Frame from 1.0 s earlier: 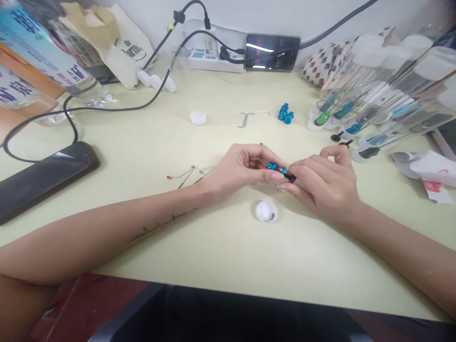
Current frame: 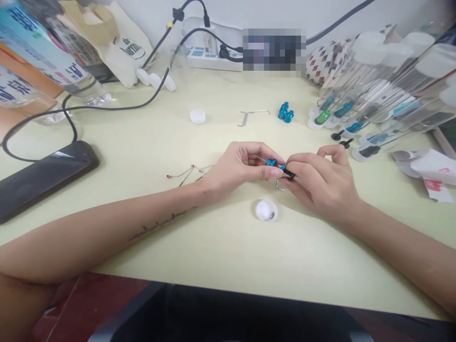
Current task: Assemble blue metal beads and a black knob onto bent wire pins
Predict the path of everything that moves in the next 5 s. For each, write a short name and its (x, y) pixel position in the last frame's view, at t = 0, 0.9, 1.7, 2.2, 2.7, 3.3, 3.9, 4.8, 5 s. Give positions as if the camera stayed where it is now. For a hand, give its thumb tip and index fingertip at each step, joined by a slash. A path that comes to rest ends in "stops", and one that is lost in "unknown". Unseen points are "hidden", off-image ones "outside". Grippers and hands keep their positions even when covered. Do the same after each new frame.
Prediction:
right hand: (283, 176)/(289, 175) (283, 183)/(293, 181) (284, 187)/(292, 181) (283, 185)/(294, 184) (280, 186)/(289, 180) (277, 184)/(289, 180) (279, 183)/(287, 176) (281, 180)/(290, 178) (284, 183)/(290, 178)

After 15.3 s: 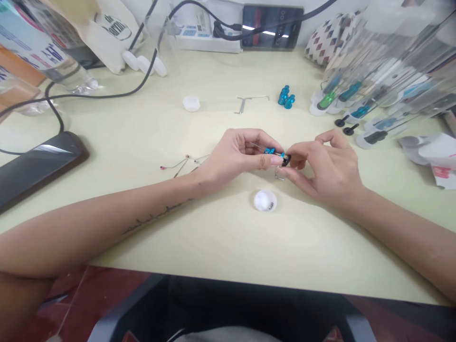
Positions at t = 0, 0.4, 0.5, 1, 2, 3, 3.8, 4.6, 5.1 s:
left hand: (285, 160)/(282, 154) (286, 161)/(284, 155) (285, 161)/(284, 154) (286, 159)/(284, 155) (284, 162)/(281, 153) (286, 164)/(284, 156) (278, 152)/(282, 151) (280, 161)/(275, 157) (280, 159)/(276, 155)
right hand: (280, 170)/(288, 160) (282, 174)/(288, 158) (280, 170)/(288, 160) (282, 169)/(287, 161) (280, 164)/(286, 165) (282, 166)/(285, 171) (280, 164)/(283, 164) (278, 167)/(278, 165) (280, 169)/(281, 177)

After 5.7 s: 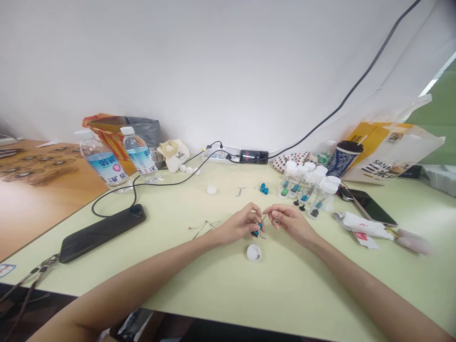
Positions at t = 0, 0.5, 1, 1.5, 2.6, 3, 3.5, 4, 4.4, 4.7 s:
wire pin with blue beads and black knob: (259, 227) (271, 214) (287, 221) (278, 207) (255, 216) (252, 219) (247, 213) (241, 208) hidden hidden
clear plastic tube: (209, 176) (209, 176) (209, 176) (250, 202) (253, 220) (256, 219) (256, 220) (247, 207) (244, 205) (252, 214)
L-shaped metal hex key: (261, 235) (261, 235) (261, 235) (261, 235) (261, 235) (261, 235) (261, 235) (266, 230) (270, 211) (264, 216)
left hand: (263, 226)/(261, 219) (227, 180)/(222, 173) (217, 179)/(209, 170) (245, 210)/(251, 201) (255, 227)/(260, 212) (255, 228)/(261, 214) (254, 227)/(262, 214) (246, 215)/(252, 204) (242, 213)/(249, 202) (248, 219)/(256, 209)
right hand: (272, 211)/(264, 213) (282, 203)/(279, 208) (280, 203)/(276, 210) (282, 205)/(279, 209) (275, 208)/(271, 213) (276, 213)/(272, 215) (272, 218)/(273, 222) (272, 226)/(270, 229) (282, 217)/(276, 219) (273, 219)/(269, 219)

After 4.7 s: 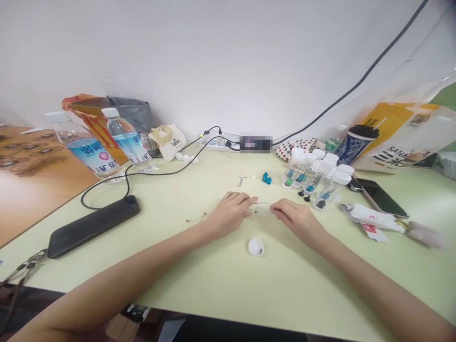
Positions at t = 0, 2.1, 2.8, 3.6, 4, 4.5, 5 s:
clear plastic tube: (254, 206) (240, 195) (243, 197) (245, 198) (244, 202) stops
white tube cap: hidden hidden (270, 183) (252, 179) (245, 184) (246, 181) (241, 183)
left hand: (249, 211)/(257, 200) (243, 196)/(243, 181) (245, 199)/(245, 183) (245, 202)/(248, 186) (244, 201)/(249, 197) (244, 199)/(250, 196) (241, 200)/(248, 190)

